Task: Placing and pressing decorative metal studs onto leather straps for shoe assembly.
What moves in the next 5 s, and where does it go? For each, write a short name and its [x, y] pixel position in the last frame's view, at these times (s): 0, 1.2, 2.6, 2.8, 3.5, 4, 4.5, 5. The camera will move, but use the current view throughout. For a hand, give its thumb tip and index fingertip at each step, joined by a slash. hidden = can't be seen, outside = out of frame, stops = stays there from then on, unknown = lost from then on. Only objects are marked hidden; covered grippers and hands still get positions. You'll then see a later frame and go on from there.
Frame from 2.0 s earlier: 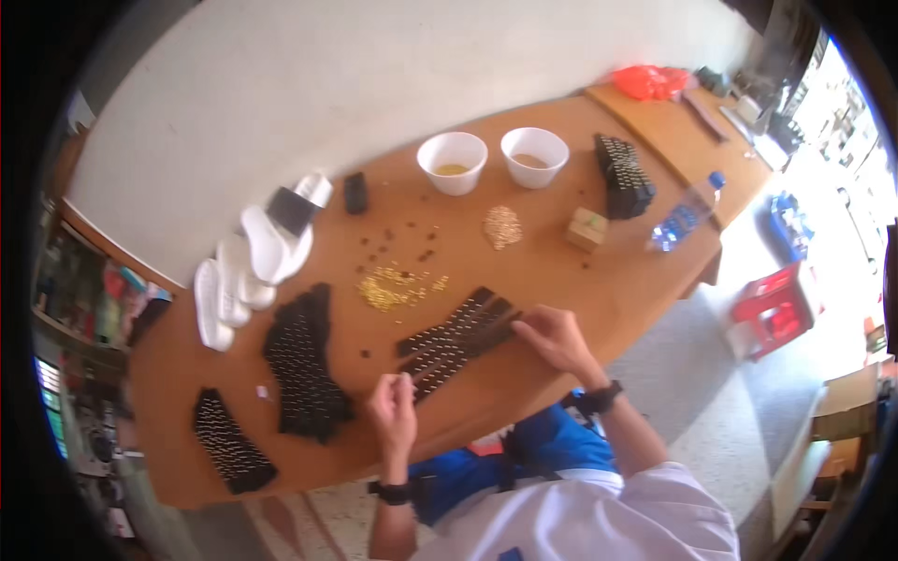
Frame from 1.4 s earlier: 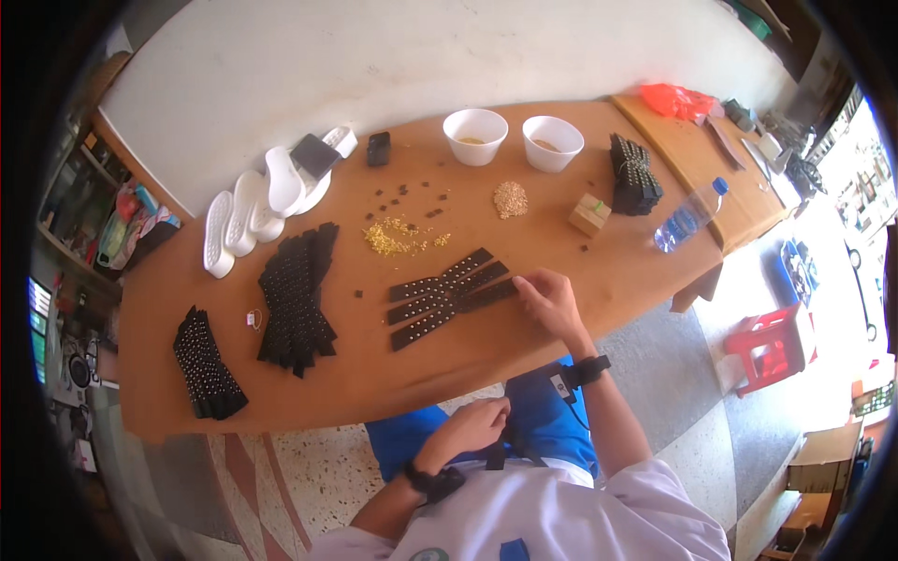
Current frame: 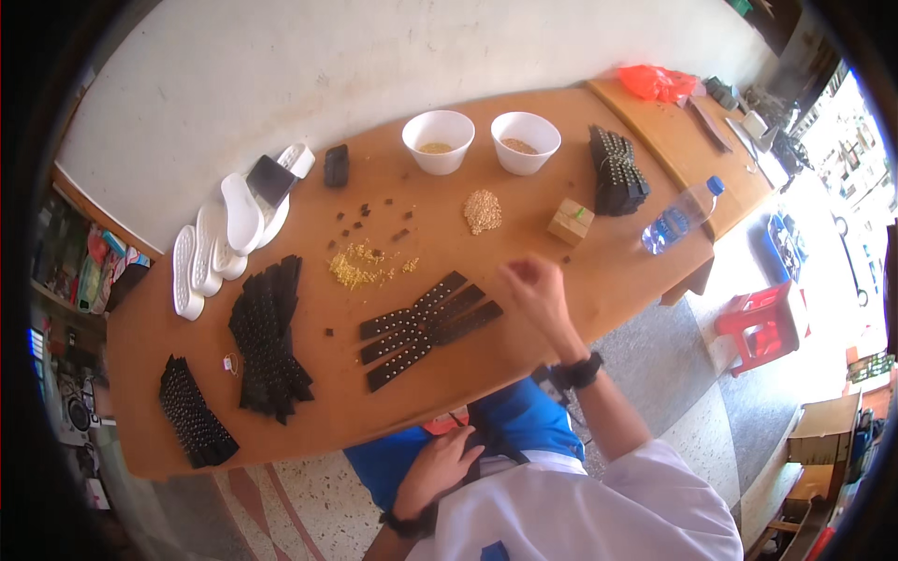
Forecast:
left hand: [479, 448]/[470, 429] [295, 299]/[235, 185] [355, 392]/[348, 391] [358, 393]/[351, 391] [372, 386]/[363, 385] stops
right hand: [498, 271]/[502, 270] [488, 232]/[498, 232] [490, 246]/[493, 241] [487, 247]/[490, 243] [466, 303]/[466, 297] [460, 307]/[460, 302] [503, 237]/[510, 236] [494, 231]/[502, 230]

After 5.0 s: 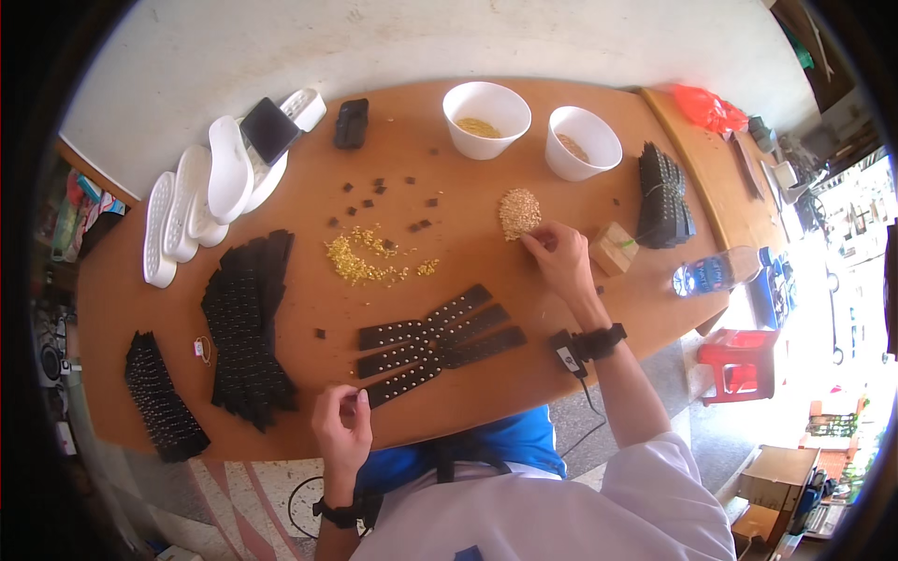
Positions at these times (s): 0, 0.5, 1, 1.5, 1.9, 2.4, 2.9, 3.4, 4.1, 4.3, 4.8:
right hand: [526, 238]/[532, 237] [520, 253]/[524, 249] [520, 254]/[523, 251] [489, 314]/[492, 308] [484, 321]/[486, 314] [542, 249]/[546, 240] [538, 233]/[543, 232] [538, 230]/[544, 232] [538, 247]/[542, 245] stops

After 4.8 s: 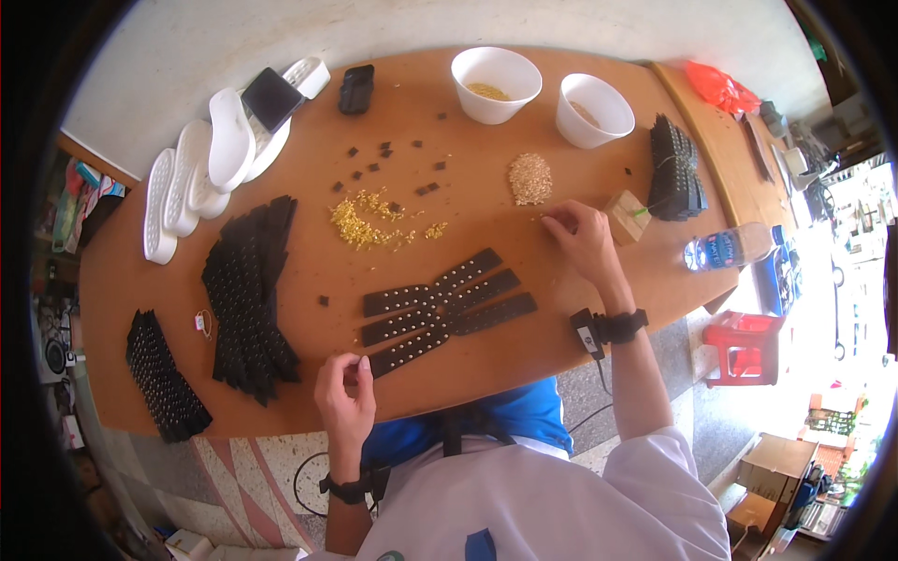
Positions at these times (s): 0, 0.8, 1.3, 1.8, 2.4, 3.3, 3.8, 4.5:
right hand: [549, 219]/[554, 215] [522, 258]/[525, 254] [464, 309]/[466, 304] [465, 309]/[467, 302] [466, 308]/[467, 302] [497, 283]/[499, 276] [545, 210]/[552, 209] [546, 220]/[552, 218]

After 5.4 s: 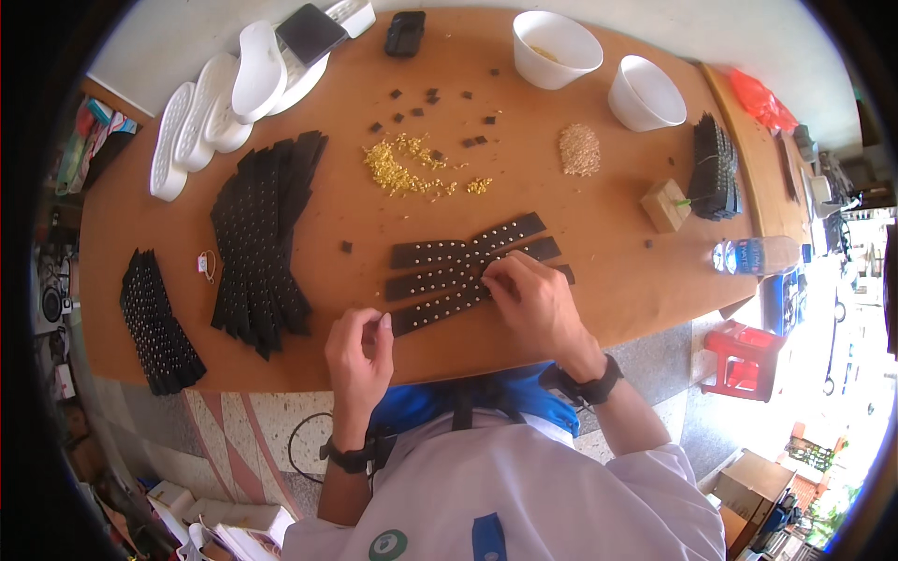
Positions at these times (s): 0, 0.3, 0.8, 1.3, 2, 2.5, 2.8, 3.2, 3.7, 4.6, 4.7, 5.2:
right hand: [492, 281]/[493, 274] [492, 281]/[494, 273] [574, 208]/[579, 204] [579, 190]/[584, 192] [573, 207]/[577, 206] [574, 202]/[579, 201] [572, 200]/[578, 201] [526, 262]/[530, 257] [508, 275]/[511, 267] [520, 274]/[525, 266] [508, 279]/[515, 271] [506, 277]/[511, 271]

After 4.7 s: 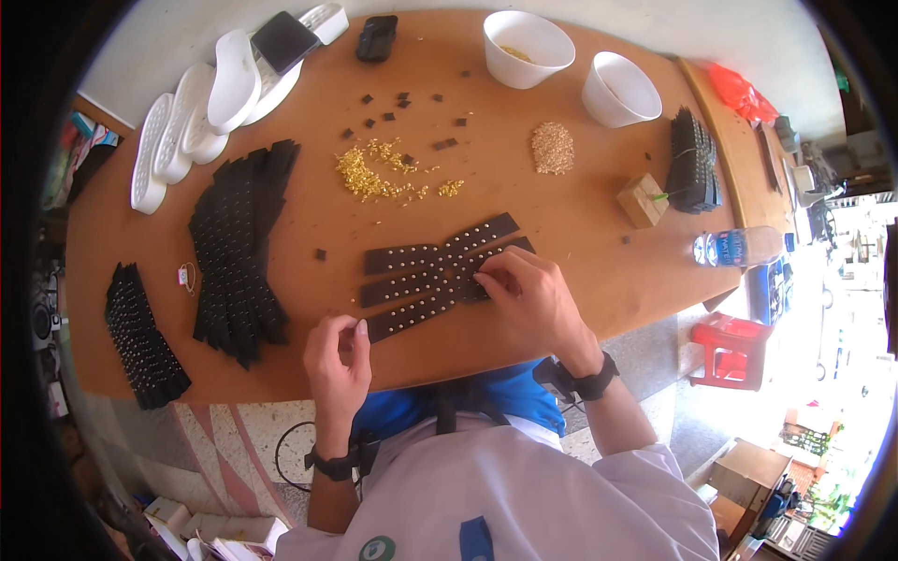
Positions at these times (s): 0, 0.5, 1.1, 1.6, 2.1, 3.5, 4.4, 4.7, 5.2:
left hand: [362, 325]/[355, 326] [363, 325]/[356, 328] [363, 325]/[356, 327] [359, 326]/[354, 327] [357, 324]/[353, 326] [358, 322]/[352, 323] [492, 317]/[486, 272] [487, 317]/[477, 274] [481, 316]/[474, 272]
right hand: [483, 281]/[490, 272] [482, 279]/[486, 273] [484, 275]/[487, 269] [554, 216]/[559, 214] [556, 171]/[553, 156] [575, 214]/[578, 209] [572, 213]/[576, 213] [572, 213]/[576, 213] [515, 262]/[518, 253]

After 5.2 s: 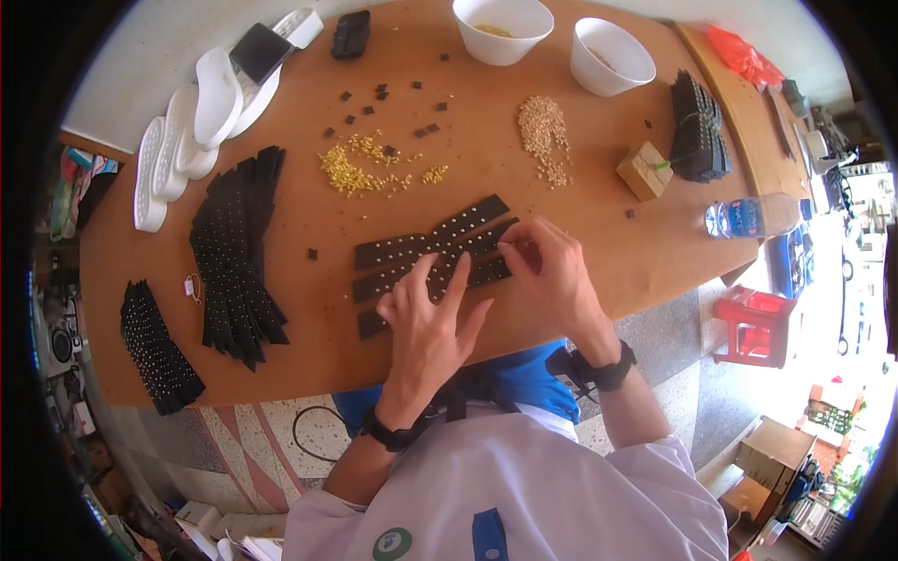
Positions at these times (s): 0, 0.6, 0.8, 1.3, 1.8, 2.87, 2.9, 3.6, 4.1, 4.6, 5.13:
left hand: [480, 303]/[467, 259] [469, 298]/[453, 259] [467, 298]/[452, 261] [463, 298]/[449, 266] [459, 298]/[445, 272] stops
right hand: [509, 245]/[512, 236] [488, 260]/[490, 252] [487, 260]/[488, 252] [552, 214]/[557, 210] [555, 191]/[561, 186] [500, 253]/[503, 245] [499, 253]/[502, 245] [547, 219]/[551, 213] [565, 181]/[573, 184] [564, 185]/[567, 183] [548, 210]/[553, 206]

